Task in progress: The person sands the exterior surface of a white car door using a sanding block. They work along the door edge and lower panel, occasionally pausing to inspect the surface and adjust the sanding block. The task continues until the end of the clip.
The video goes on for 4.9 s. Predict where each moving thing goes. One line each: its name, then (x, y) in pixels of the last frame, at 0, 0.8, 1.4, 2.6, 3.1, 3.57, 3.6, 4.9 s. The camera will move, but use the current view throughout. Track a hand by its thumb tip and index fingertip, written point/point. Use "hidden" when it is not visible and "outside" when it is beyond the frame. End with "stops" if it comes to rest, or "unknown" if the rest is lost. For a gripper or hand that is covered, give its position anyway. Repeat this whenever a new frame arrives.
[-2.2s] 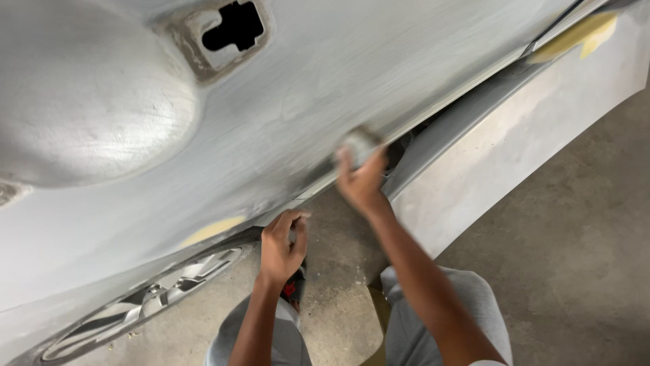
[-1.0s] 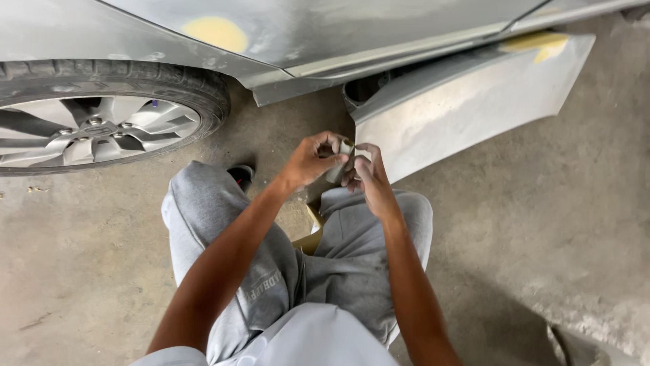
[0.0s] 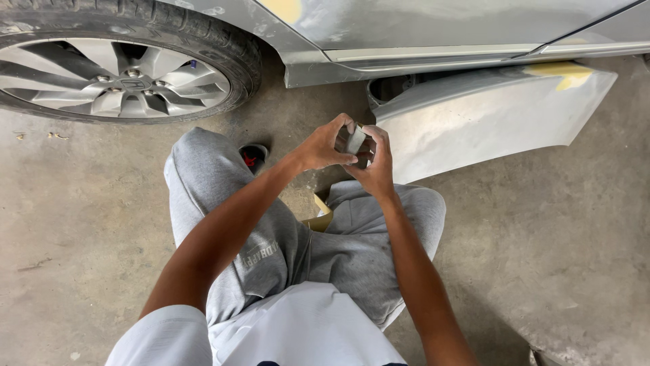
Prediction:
left hand: (360, 160)/(355, 130) (358, 153)/(353, 132) (362, 139)/(352, 131) (358, 148)/(355, 131) (361, 145)/(358, 130) (357, 148)/(360, 128) (358, 148)/(360, 128) (344, 161)/(348, 131)

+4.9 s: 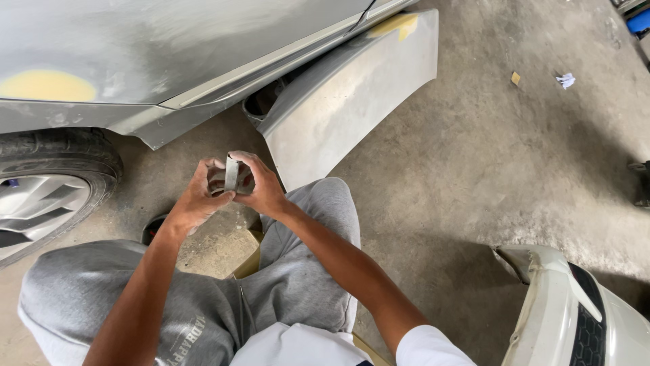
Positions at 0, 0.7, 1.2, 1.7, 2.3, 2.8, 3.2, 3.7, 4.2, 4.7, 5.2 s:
grey sanding block wrapped in sandpaper: (232, 174) (235, 173) (234, 174) (232, 176) (232, 175) (232, 174) (231, 176) (228, 178) (227, 179) (225, 182) (223, 190)
right hand: (225, 198)/(232, 154) (227, 192)/(237, 152) (225, 195)/(234, 154) (224, 198)/(233, 156) (224, 197)/(233, 156) (223, 196)/(233, 156) (221, 198)/(232, 159) (220, 201)/(227, 164) (220, 203)/(225, 165) (221, 205)/(224, 169) (219, 208)/(219, 173)

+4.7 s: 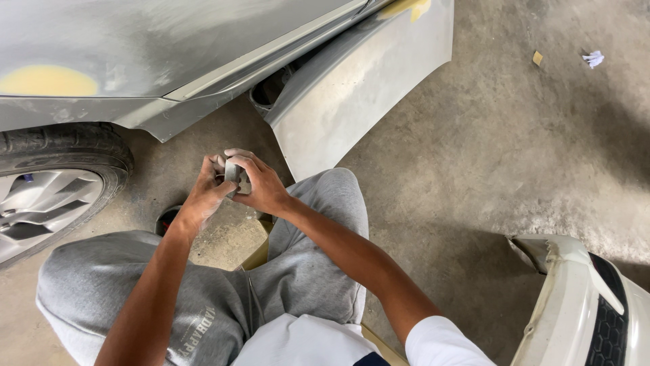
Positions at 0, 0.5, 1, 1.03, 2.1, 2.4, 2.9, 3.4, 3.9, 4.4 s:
grey sanding block wrapped in sandpaper: (233, 173) (231, 181) (236, 171) (236, 171) (229, 177) (234, 170) (236, 157) (261, 146) (259, 132) (277, 141)
left hand: (240, 184)/(229, 160) (238, 176)/(235, 156) (238, 180)/(232, 154) (238, 181)/(233, 153) (238, 164)/(232, 156) (242, 179)/(236, 154) (234, 171)/(236, 141) (248, 152)/(251, 137) (246, 137)/(244, 124) (264, 142)/(263, 134)
right hand: (230, 196)/(230, 160) (228, 199)/(226, 164) (226, 192)/(232, 152) (226, 191)/(232, 152) (221, 195)/(224, 157) (221, 189)/(231, 150) (223, 179)/(235, 130) (262, 147)/(266, 133) (266, 133)/(268, 124) (273, 147)/(281, 136)

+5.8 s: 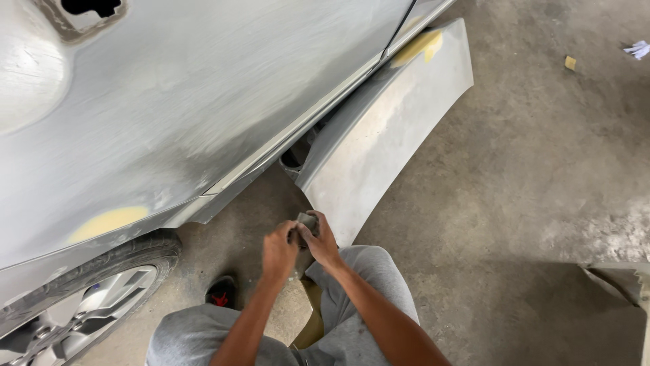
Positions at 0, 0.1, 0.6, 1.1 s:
grey sanding block wrapped in sandpaper: (307, 224) (311, 222) (318, 221) (328, 94)
left hand: (296, 230)/(294, 221) (303, 231)/(303, 218) (311, 237)/(312, 221) (254, 234)/(255, 219)
right hand: (303, 224)/(307, 211) (309, 220)/(312, 208) (320, 215)/(314, 211) (315, 89)/(329, 82)

